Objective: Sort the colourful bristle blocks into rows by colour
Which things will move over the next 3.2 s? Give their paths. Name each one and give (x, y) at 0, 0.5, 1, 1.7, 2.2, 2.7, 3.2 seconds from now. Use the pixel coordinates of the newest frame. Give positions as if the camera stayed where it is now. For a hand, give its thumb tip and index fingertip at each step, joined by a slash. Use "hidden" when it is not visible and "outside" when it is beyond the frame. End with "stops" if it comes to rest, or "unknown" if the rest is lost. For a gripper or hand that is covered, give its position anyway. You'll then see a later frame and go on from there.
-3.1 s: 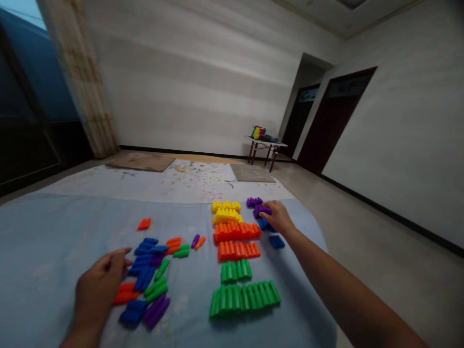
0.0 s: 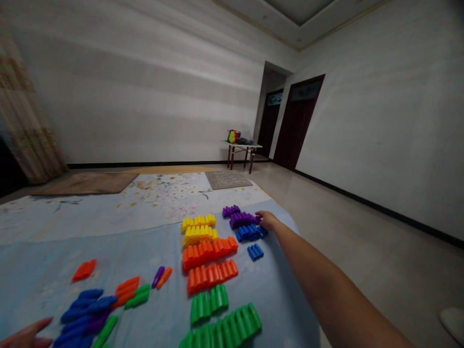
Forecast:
blue bristle block: (72, 336) (72, 336) (72, 336) (72, 336) (100, 333) (89, 338) (101, 303)
right hand: (260, 226)/(254, 216) (262, 221)/(258, 215) (259, 225)/(261, 227) (223, 266)/(217, 265) outside (94, 342)/(88, 333) (100, 322)/(108, 298)

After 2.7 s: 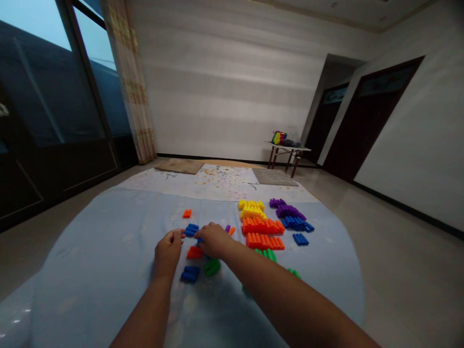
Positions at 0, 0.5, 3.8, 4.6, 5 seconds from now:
blue bristle block: (200, 241) (206, 225) (310, 237) (311, 240) (311, 240)
left hand: (182, 230)/(185, 232) (194, 230)/(196, 228) (177, 246)/(171, 247) (177, 247)/(175, 246) (176, 252)/(175, 246)
right hand: (202, 244)/(197, 240) (206, 234)/(206, 226) (316, 239)/(313, 238) (318, 238)/(315, 237) (322, 232)/(319, 232)

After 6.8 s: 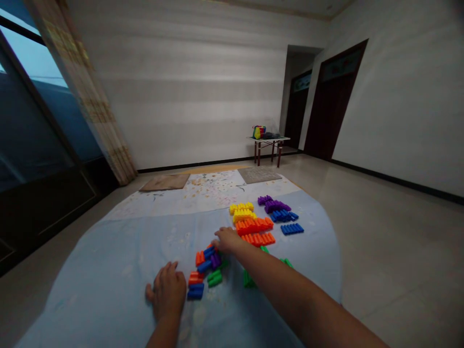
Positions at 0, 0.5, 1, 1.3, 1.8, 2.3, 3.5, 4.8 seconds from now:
blue bristle block: (205, 266) (205, 269) (205, 272) (205, 274) (206, 274) (206, 274) (206, 278) (293, 245)
blue bristle block: (210, 252) (207, 255) (204, 258) (202, 260) (206, 256) stops
small orange bristle block: (200, 258) (194, 264) (193, 268) (195, 263) stops
left hand: (175, 274)/(176, 264) (171, 282)/(176, 270) (171, 285)/(176, 273) (176, 276)/(176, 265) (179, 275)/(178, 264) (180, 274)/(180, 264) (163, 288)/(165, 280) unknown
right hand: (212, 242)/(215, 236) (189, 277)/(194, 262) (189, 284)/(193, 262) (196, 262)/(197, 246) (210, 334)/(204, 328) (220, 340)/(214, 341) (208, 290)/(199, 278) (289, 243)/(291, 234)

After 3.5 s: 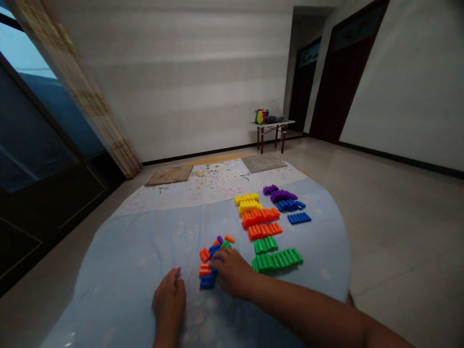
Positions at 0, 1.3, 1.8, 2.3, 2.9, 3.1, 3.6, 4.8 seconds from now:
blue bristle block: (216, 269) (300, 234) (301, 214) (298, 214) stops
blue bristle block: (215, 249) (215, 249) (215, 249) (215, 249) (215, 249) (213, 249) (218, 247) (243, 220)
right hand: (219, 279)/(209, 269) (296, 232)/(297, 223) (303, 220)/(293, 209) (301, 217)/(288, 208) (222, 251)/(214, 245) (218, 251)/(211, 246) (216, 257)/(214, 243) (241, 230)/(241, 218)

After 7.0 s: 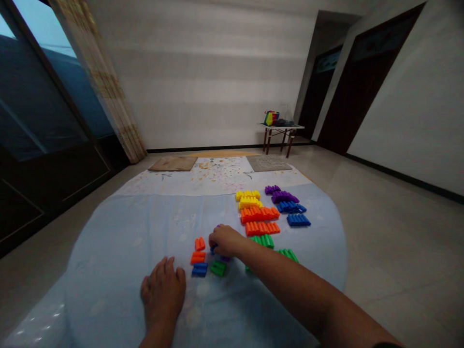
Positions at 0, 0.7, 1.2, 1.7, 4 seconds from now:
blue bristle block: (213, 247) (245, 211) (303, 213) (297, 213) hidden
blue bristle block: (199, 270) (199, 270) (199, 270) (199, 270) (302, 215)
right hand: (215, 251)/(211, 247) (246, 208)/(246, 208) (301, 211)/(301, 212) (295, 211)/(295, 213) (301, 213)/(301, 214)

